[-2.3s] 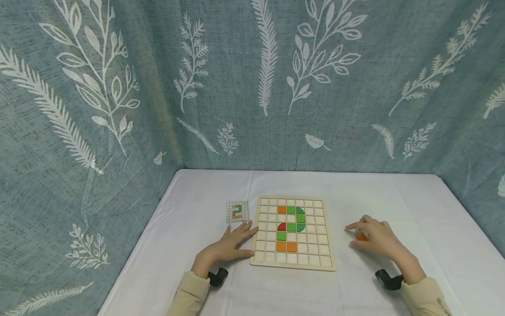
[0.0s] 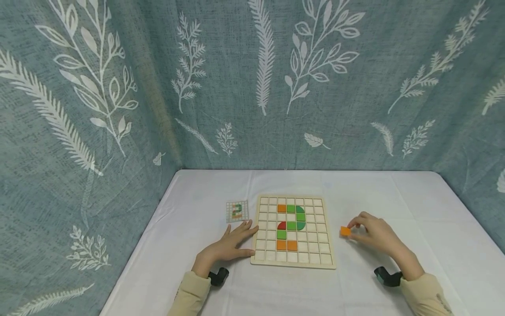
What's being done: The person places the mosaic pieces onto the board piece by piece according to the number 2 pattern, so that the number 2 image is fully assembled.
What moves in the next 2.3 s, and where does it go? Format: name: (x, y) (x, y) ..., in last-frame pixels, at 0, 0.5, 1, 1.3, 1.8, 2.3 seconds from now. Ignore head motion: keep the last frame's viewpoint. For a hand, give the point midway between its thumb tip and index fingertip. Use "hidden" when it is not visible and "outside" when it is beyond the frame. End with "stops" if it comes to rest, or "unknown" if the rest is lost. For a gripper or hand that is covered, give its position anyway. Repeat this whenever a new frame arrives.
orange square mosaic tile: (346, 232) (331, 230) (319, 232) (313, 235) (306, 242) (302, 246)
right hand: (336, 231) (322, 229) (310, 232) (304, 233) (296, 240) (293, 244)

